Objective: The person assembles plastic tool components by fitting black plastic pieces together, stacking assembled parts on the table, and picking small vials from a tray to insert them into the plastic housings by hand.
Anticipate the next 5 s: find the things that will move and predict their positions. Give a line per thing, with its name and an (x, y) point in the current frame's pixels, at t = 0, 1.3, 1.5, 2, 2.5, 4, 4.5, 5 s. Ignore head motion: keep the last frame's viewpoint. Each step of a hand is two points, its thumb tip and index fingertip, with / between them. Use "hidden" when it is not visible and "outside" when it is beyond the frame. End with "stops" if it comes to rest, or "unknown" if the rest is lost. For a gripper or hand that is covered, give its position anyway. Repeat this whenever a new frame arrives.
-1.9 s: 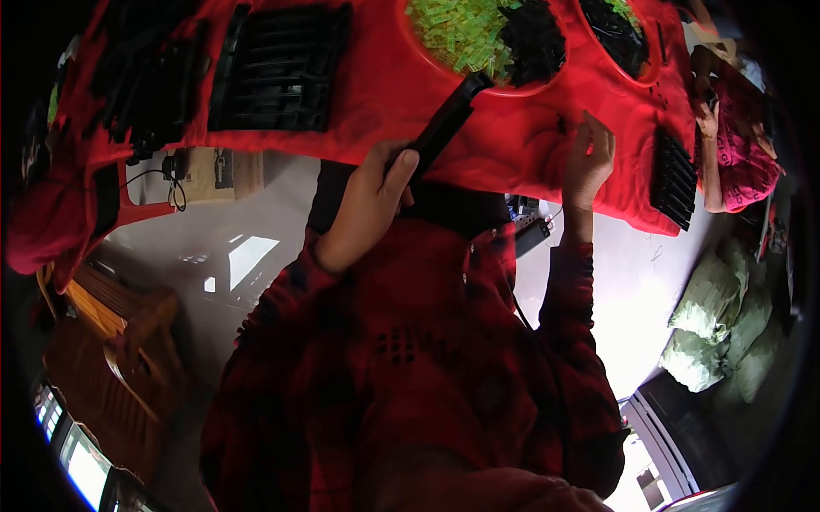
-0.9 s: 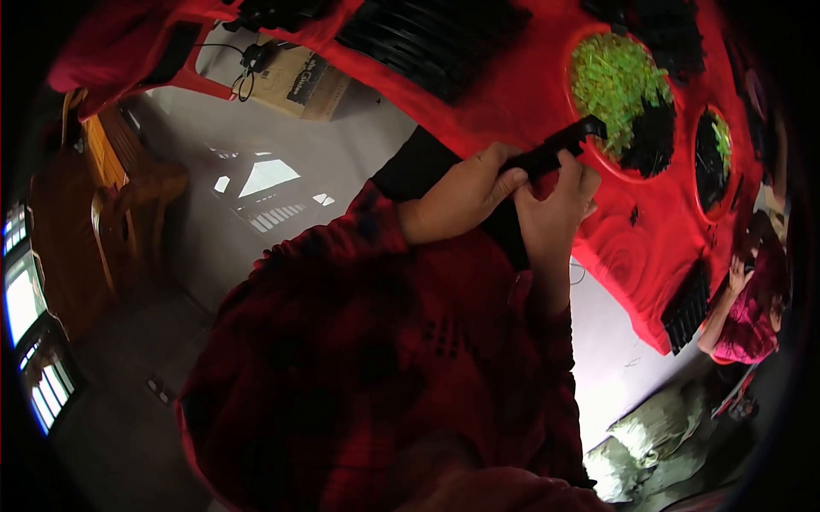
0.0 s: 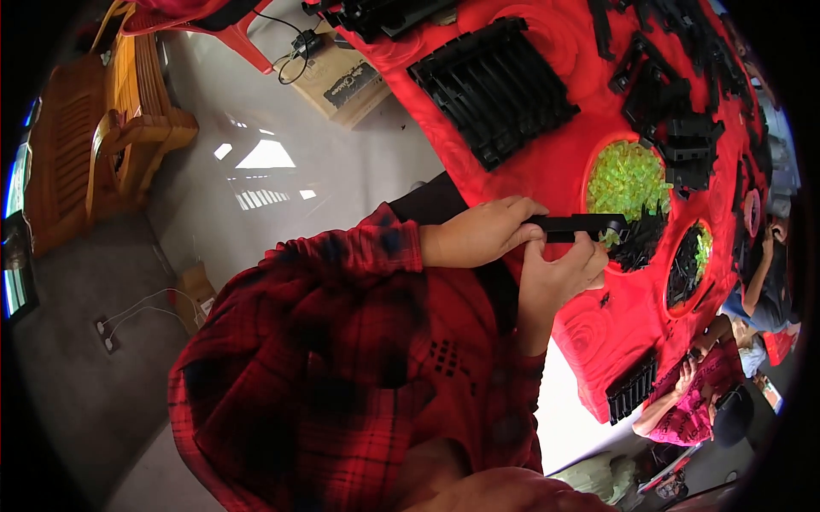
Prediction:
long black plastic housing: (553, 229) (519, 104) (506, 95) (504, 89) (478, 69) (435, 34) stops
long black plastic housing: (627, 63) (627, 63) (627, 63) (627, 63) (627, 63) (627, 63) (612, 76) (530, 236)
left hand: (538, 236)/(543, 214) (503, 108)/(493, 101) (495, 93)/(485, 90) (452, 54)/(445, 46) (452, 49)/(444, 42) (602, 30)/outside (629, 91)/(603, 49) (544, 241)/(555, 229)
right hand: (543, 231)/(581, 226) (522, 96)/(511, 103) (514, 80)/(501, 97) (516, 75)/(507, 95) (491, 54)/(493, 70) (559, 222)/(559, 207) (567, 230)/(568, 215) (560, 263)/(576, 247)

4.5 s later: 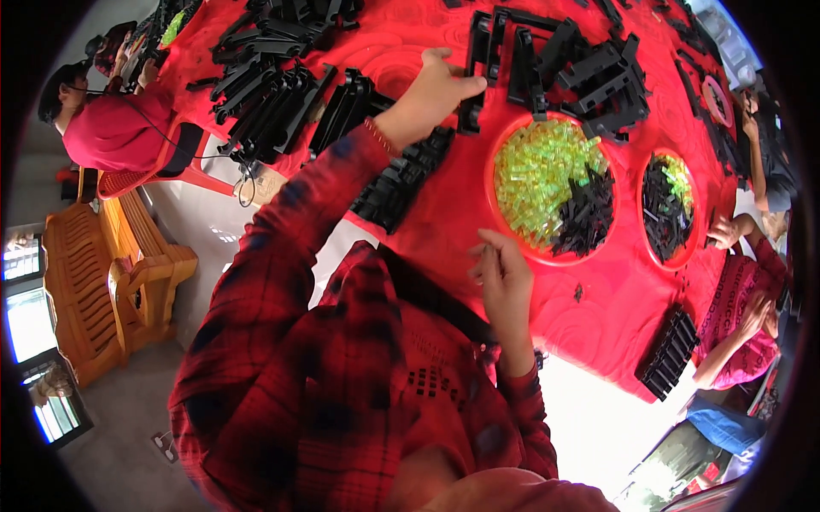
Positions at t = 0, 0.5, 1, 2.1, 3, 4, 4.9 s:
long black plastic housing: (474, 73) (457, 269) (478, 251) (471, 260) (472, 262) (474, 253) (480, 250)
left hand: (485, 80)/(451, 53) (457, 272)/(476, 254) (462, 250)/(491, 240) (464, 235)/(489, 240) (465, 239)/(482, 243) (462, 233)/(489, 231) (458, 220)/(491, 235)
right hand: (486, 249)/(482, 234) (493, 283)/(498, 263) (485, 284)/(497, 274) (508, 236)/(511, 229) (471, 258)/(473, 254) (464, 253)/(488, 233) (509, 260)/(499, 239)

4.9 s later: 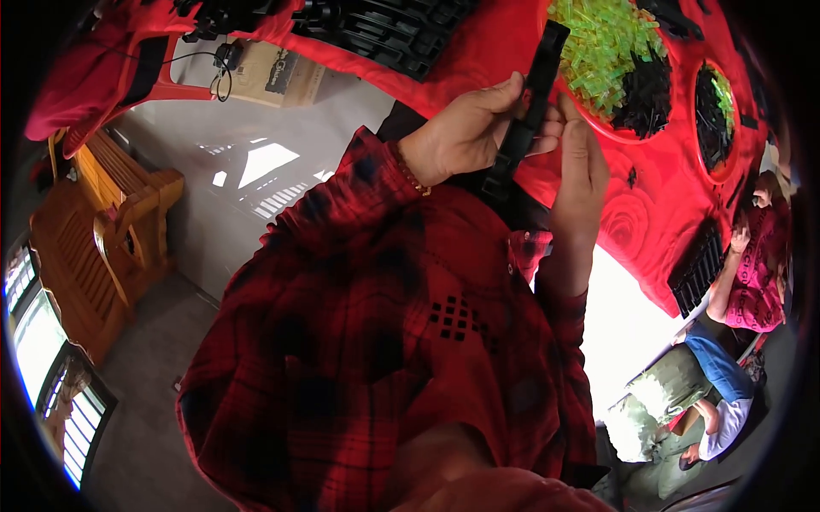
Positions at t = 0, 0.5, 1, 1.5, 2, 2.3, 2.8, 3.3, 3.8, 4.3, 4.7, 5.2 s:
long black plastic housing: (529, 113) (532, 118) (527, 115) (523, 113) (517, 127) (516, 126) (516, 127) (513, 128) (516, 128) (507, 134) (493, 157) (480, 163)
small black plastic clip: hidden hidden hidden hidden hidden hidden hidden hidden (611, 110) (561, 131) (517, 182) (507, 185)
left hand: (508, 72)/(549, 95) (510, 78)/(551, 105) (515, 92)/(547, 98) (508, 85)/(541, 93) (507, 96)/(539, 110) (504, 96)/(540, 118) (503, 97)/(539, 119) (503, 98)/(538, 120) (506, 100)/(540, 123) (506, 105)/(536, 126) (510, 181)/(520, 156) (499, 181)/(505, 161)
right hand: (582, 124)/(559, 100) (559, 126)/(554, 107) (517, 120)/(537, 109) (564, 128)/(571, 113) (622, 122)/(621, 100) (636, 85)/(644, 82) (635, 80)/(643, 85) (644, 90)/(638, 86) (623, 107)/(607, 99) (573, 129)/(564, 129) (522, 179)/(521, 185) (519, 180)/(514, 168)

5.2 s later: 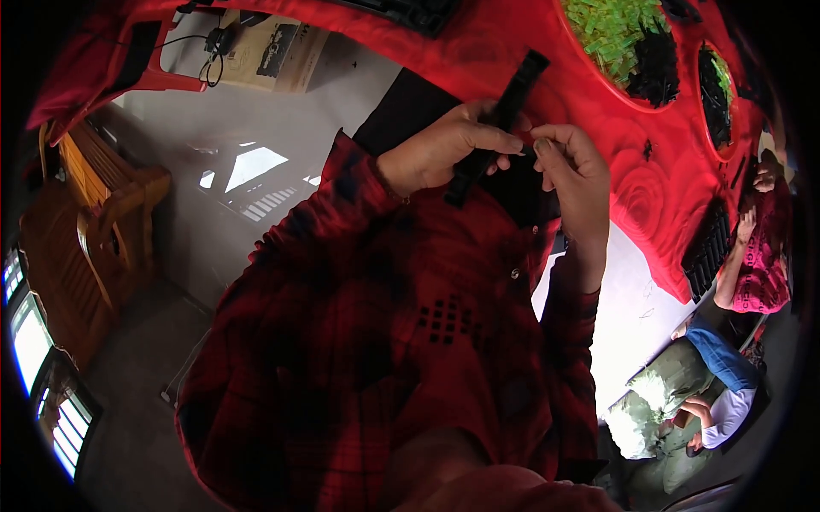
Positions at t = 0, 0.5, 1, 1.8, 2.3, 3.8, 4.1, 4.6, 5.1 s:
small black plastic clip: (528, 150) (534, 142) (556, 121) hidden hidden hidden hidden hidden hidden
left hand: (520, 143)/(523, 126) (517, 132)/(526, 124) (488, 96)/(528, 125) (492, 108)/(517, 123) (490, 107)/(516, 122) (490, 132)/(475, 135) (491, 131)/(476, 134) (492, 130)/(485, 139) (498, 124)/(493, 135)
right hand: (542, 142)/(535, 132) (551, 129)/(547, 137) (579, 116)/(574, 115) (514, 115)/(515, 119) (503, 115)/(511, 118) (508, 113)/(512, 116) (544, 114)/(539, 108) (524, 108)/(556, 99) (522, 109)/(564, 83)

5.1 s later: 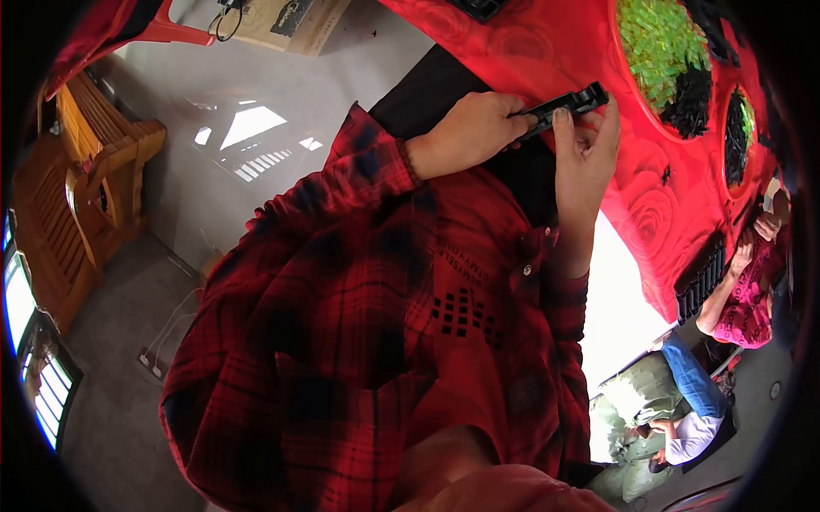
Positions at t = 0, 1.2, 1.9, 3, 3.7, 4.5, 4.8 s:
long black plastic housing: (532, 122) (531, 124) (537, 115) (586, 82) (588, 105) (581, 127) (581, 132)
left hand: (530, 122)/(521, 130) (538, 121)/(531, 132) (536, 119)/(532, 120) (596, 87)/(593, 85) (580, 110)/(578, 93) (589, 130)/(570, 131) (580, 138)/(583, 126)
right hand: (558, 112)/(603, 95) (550, 118)/(598, 99) (589, 120)/(612, 107) (597, 163)/(618, 160) (648, 143)/(674, 121) (667, 144)/(671, 111) (668, 147)/(665, 116)

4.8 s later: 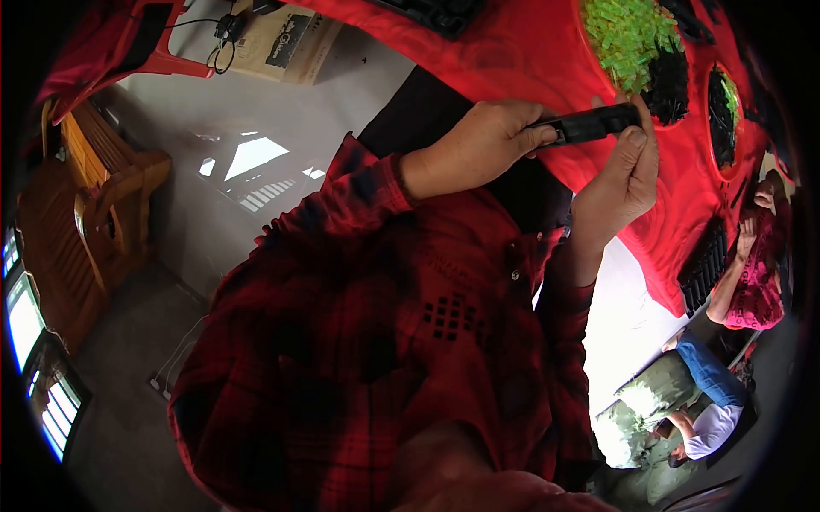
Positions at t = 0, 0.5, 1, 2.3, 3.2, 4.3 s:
long black plastic housing: (555, 132) (555, 138) (547, 137) (580, 81) (568, 109) (556, 123)
left hand: (554, 137)/(558, 126) (558, 139)/(556, 139) (559, 139)/(548, 141) (513, 32)/(558, 46) (558, 120)/(556, 103) (555, 129)/(549, 137)
right hand: (639, 131)/(635, 103) (637, 137)/(640, 106) (619, 144)/(632, 114) (639, 163)/(646, 146) (600, 119)/(629, 92) (583, 119)/(601, 98)

